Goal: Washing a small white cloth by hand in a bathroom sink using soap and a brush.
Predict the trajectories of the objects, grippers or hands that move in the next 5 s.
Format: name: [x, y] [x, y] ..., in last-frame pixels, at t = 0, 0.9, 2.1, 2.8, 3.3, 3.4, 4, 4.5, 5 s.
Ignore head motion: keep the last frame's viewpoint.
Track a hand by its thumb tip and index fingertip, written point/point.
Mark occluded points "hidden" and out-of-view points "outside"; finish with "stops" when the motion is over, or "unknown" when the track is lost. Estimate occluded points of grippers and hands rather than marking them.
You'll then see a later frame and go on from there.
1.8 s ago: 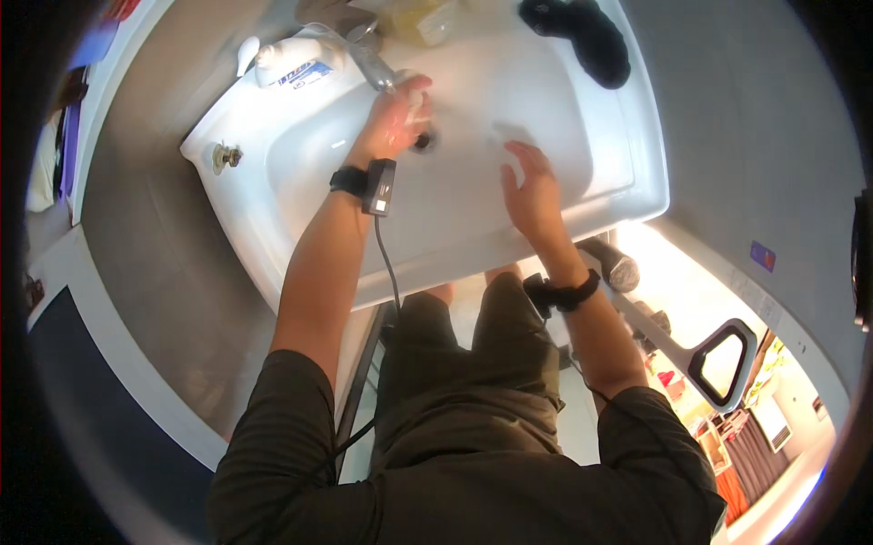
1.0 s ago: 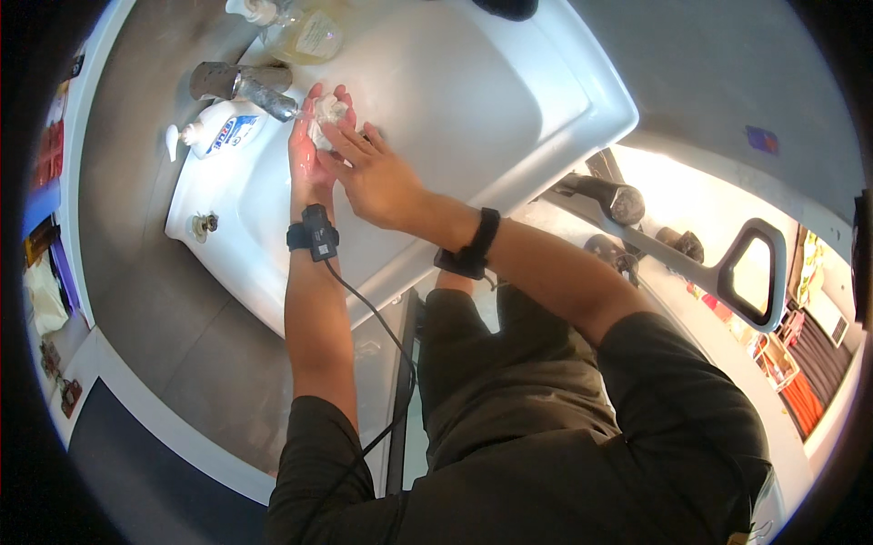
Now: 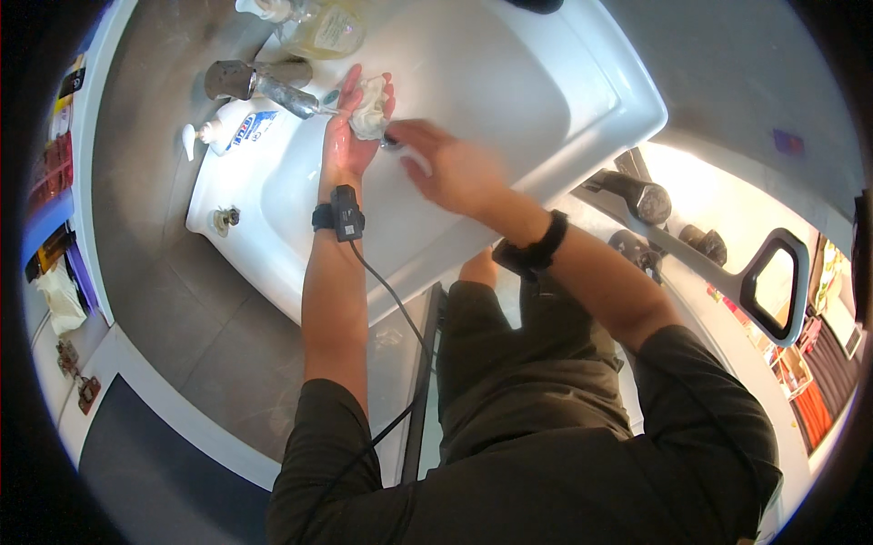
small white cloth: [368, 109] [367, 107] [377, 101] [366, 111] [364, 117] [360, 112] [359, 120] [366, 114] [384, 132]
left hand: [354, 85]/[362, 65] [361, 79]/[370, 82] [356, 75]/[378, 63] [345, 89]/[371, 79] [364, 99]/[367, 89] [359, 93]/[354, 81] [365, 87]/[365, 90] [356, 76]/[366, 88] [346, 123]/[362, 136]
right hand: [410, 154]/[399, 128] [423, 140]/[417, 127] [431, 152]/[423, 142] [434, 158]/[426, 149] [382, 157]/[372, 135] [389, 168]/[378, 147] [439, 148]/[432, 143] [444, 151]/[437, 144] [317, 123]/[250, 69]

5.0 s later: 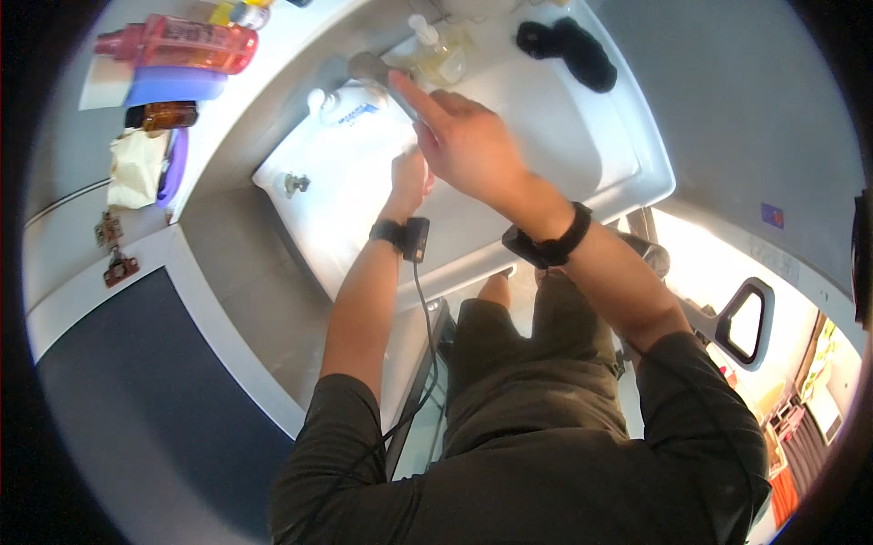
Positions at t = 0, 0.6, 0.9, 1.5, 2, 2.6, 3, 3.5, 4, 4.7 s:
small white cloth: [456, 154] [476, 182] [457, 161] hidden hidden [427, 176] [425, 171] [406, 200] [466, 195] [445, 195]
left hand: [422, 139]/[432, 153] [459, 156]/[467, 144] [469, 163]/[459, 135] [457, 160]/[470, 150] [459, 155]/[467, 167] [427, 148]/[435, 160] [425, 140]/[427, 153] [415, 166]/[424, 183] [449, 178]/[463, 160] [382, 203]/[387, 181]
right hand: [430, 130]/[405, 74] [474, 134]/[451, 152] [481, 140]/[449, 153] [475, 138]/[446, 149] [479, 158]/[458, 162] [463, 163]/[469, 155] [471, 157]/[477, 136] [486, 173]/[490, 164] [465, 206]/[463, 156] [488, 140]/[479, 145]

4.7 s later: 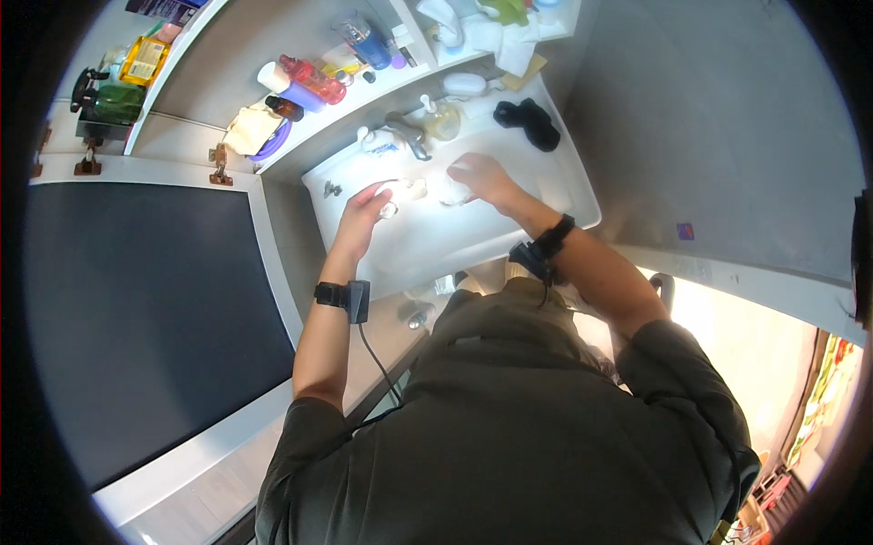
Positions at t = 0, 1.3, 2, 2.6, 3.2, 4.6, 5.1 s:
small white cloth: [423, 191] [419, 177] [401, 177] [370, 188] [413, 191] [439, 198] [457, 195]
left hand: [389, 189]/[395, 181] [348, 177]/[354, 169] [352, 149]/[363, 147] [329, 179]/[329, 176] [394, 212]/[400, 192] [437, 211]/[430, 198] [431, 185]/[439, 170]
right hand: [446, 161]/[445, 168] [459, 135]/[453, 142] [435, 197]/[428, 173] [400, 187]/[395, 171] [443, 179]/[455, 175] [456, 206]/[444, 186] [450, 176]/[446, 185]

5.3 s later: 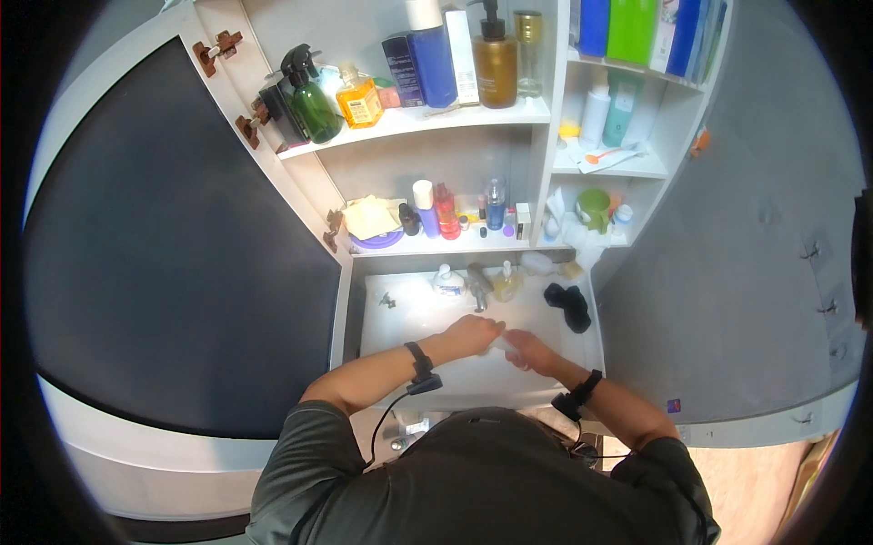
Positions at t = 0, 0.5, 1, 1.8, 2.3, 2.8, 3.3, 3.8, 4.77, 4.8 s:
small white cloth: [502, 342] [511, 331] [518, 343] [503, 330] [505, 338] [510, 323] [508, 338] hidden hidden hidden
left hand: [492, 338]/[493, 329] [502, 338]/[512, 304] [508, 334]/[510, 325] [498, 316]/[489, 337] [506, 323]/[492, 344] [503, 313]/[507, 327] [504, 336]/[502, 328] [501, 342]/[529, 327] [488, 355]/[486, 352] [488, 355]/[487, 351]
right hand: [508, 329]/[503, 342] [514, 328]/[517, 330] [516, 330]/[510, 346] [511, 322]/[512, 329] [505, 342]/[513, 335] [511, 322]/[515, 321] [515, 318]/[502, 320] [519, 350]/[524, 348] [494, 356]/[496, 358] [495, 355]/[497, 357]

